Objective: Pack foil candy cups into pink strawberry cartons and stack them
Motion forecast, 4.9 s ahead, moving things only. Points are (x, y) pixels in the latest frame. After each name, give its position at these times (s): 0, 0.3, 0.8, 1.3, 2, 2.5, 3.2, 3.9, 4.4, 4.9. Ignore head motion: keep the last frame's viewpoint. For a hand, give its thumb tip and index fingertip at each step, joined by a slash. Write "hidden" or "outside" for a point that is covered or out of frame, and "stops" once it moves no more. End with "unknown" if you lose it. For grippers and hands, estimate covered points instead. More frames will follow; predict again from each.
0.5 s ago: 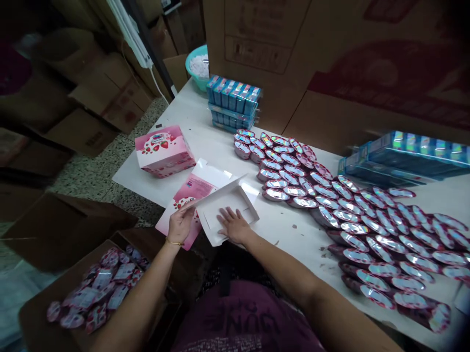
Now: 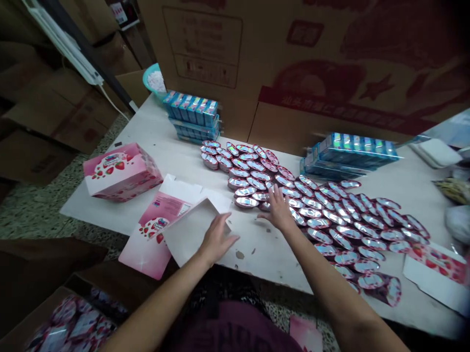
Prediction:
pink strawberry carton: (195, 233) (195, 233) (195, 233) (193, 231) (186, 214) (186, 211) (189, 214) (189, 213) (187, 215) (191, 215)
bunch of foil candy cups: (246, 198) (242, 190) (247, 198) (183, 224) (182, 217) (186, 213) (184, 214) (183, 215) (181, 219) (180, 218)
bunch of foil candy cups: (269, 202) (266, 201) (270, 207) (196, 218) (195, 213) (199, 208) (199, 208) (198, 210) (194, 205) (196, 203)
left hand: (235, 236)/(230, 217) (250, 208)/(252, 190) (253, 211)/(255, 191) (190, 236)/(183, 216) (188, 220)/(186, 206) (191, 212)/(192, 201) (187, 228)/(191, 213) (187, 229)/(187, 214) (179, 229)/(181, 218) (182, 229)/(173, 214)
right hand: (257, 212)/(267, 190) (263, 210)/(262, 193) (268, 214)/(269, 198) (196, 232)/(194, 208) (195, 219)/(185, 210) (195, 227)/(193, 226) (209, 223)/(206, 210) (205, 220)/(205, 217) (207, 212)/(201, 207) (232, 191)/(228, 179)

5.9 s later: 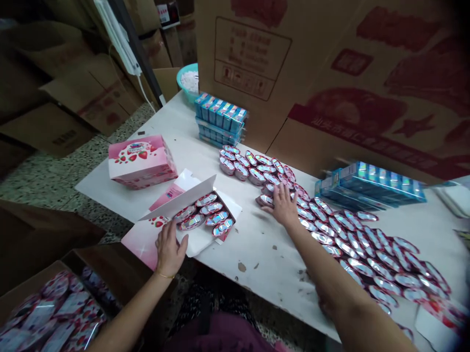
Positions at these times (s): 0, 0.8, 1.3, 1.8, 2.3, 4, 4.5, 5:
pink strawberry carton: (200, 215) (201, 219) (201, 215) (199, 220) (201, 217) (206, 231) stops
bunch of foil candy cups: (270, 199) (262, 204) (195, 236) (195, 238) (195, 235) hidden hidden hidden
left hand: (183, 234)/(173, 217) (184, 245)/(171, 228) (179, 238)/(176, 220) (187, 242)/(170, 223) (200, 244)/(187, 223) unknown
right hand: (255, 209)/(262, 191) (255, 209)/(259, 189) (200, 248)/(194, 214) (212, 240)/(204, 224) (223, 218)/(221, 203) (215, 203)/(211, 202) (208, 217)/(207, 203) (222, 250)/(204, 221)

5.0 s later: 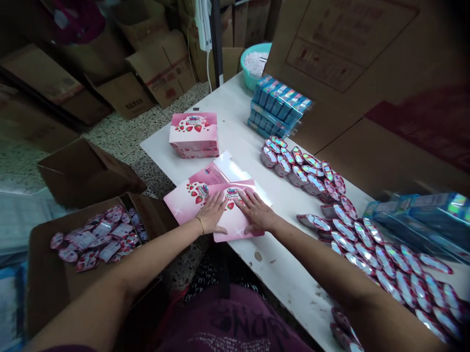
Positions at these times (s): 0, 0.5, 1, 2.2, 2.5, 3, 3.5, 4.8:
left hand: (226, 233)/(228, 199) (221, 230)/(210, 213) (213, 221)/(210, 224) (216, 223)/(214, 223) (216, 224)/(213, 224) (216, 224)/(213, 226) (217, 227)/(212, 223) (253, 233)/(256, 222)
right hand: (245, 233)/(236, 201) (255, 226)/(258, 215) (258, 216)/(259, 218) (260, 219)/(260, 222) (255, 220)/(259, 218) (259, 218)/(262, 217) stops

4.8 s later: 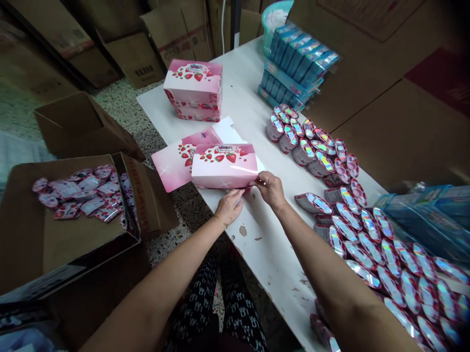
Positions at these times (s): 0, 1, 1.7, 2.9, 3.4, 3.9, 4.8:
pink strawberry carton: (224, 166) (225, 165) (186, 50) (187, 54) stops
pink strawberry carton: (186, 154) (186, 154) (186, 154) (203, 159) hidden (227, 174) (245, 176)
left hand: (240, 201)/(245, 191) (212, 190)/(216, 173) (156, 49)/(156, 44) (182, 133)/(187, 117) (67, 154)/(135, 53) (197, 176)/(194, 176) (235, 165)/(234, 159)
right hand: (251, 181)/(253, 186) (234, 194)/(229, 176) (212, 62)/(219, 52) (267, 148)/(266, 158) unknown

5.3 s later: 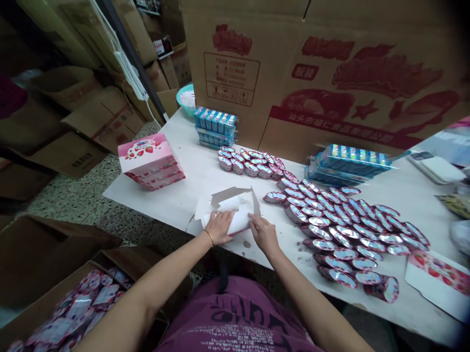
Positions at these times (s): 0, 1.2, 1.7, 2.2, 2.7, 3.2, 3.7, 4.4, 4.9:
pink strawberry carton: (231, 212) (239, 220) (237, 215) (236, 217) (233, 217) (233, 221) (232, 228) (230, 221) (217, 205)
left hand: (234, 239)/(236, 210) (232, 239)/(230, 215) (228, 215)/(229, 205) (226, 206)/(220, 190) (221, 200)/(224, 198) (225, 215)/(229, 198) (222, 206)/(214, 193) (212, 204)/(212, 198) (196, 195)/(193, 197)
right hand: (253, 222)/(249, 213) (255, 207)/(258, 203) (250, 205)/(253, 200) (250, 206)/(252, 197) (248, 206)/(235, 200) (241, 217)/(233, 198) (238, 218)/(233, 203) (226, 240)/(225, 225) (274, 202)/(284, 188)

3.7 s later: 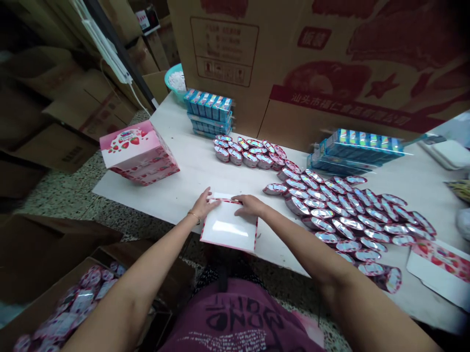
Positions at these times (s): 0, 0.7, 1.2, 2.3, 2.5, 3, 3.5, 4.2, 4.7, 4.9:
pink strawberry carton: (230, 224) (228, 216) (215, 200) (214, 198) (213, 199) (212, 194) (222, 195) (214, 203) stops
bunch of foil candy cups: (276, 189) (276, 189) (280, 188) (265, 192) (264, 191) (225, 195) stops
bunch of foil candy cups: hidden hidden hidden hidden hidden (340, 254) (340, 259) (257, 230) (224, 218) (226, 212)
left hand: (219, 201)/(210, 187) (207, 201)/(208, 194) (189, 191)/(187, 193) (190, 188)/(189, 193) (190, 189)/(190, 194) (190, 186)/(189, 193) (226, 220)/(218, 212) (199, 219)/(191, 204) (195, 218)/(188, 201) (195, 216)/(189, 200)
right hand: (236, 214)/(230, 198) (224, 236)/(223, 220) (275, 196)/(285, 179) (261, 197)/(264, 179) (259, 193)/(262, 176) (233, 205)/(226, 189) (330, 271)/(337, 248) (255, 242)/(254, 216) (218, 230)/(216, 206) (221, 224)/(217, 205)

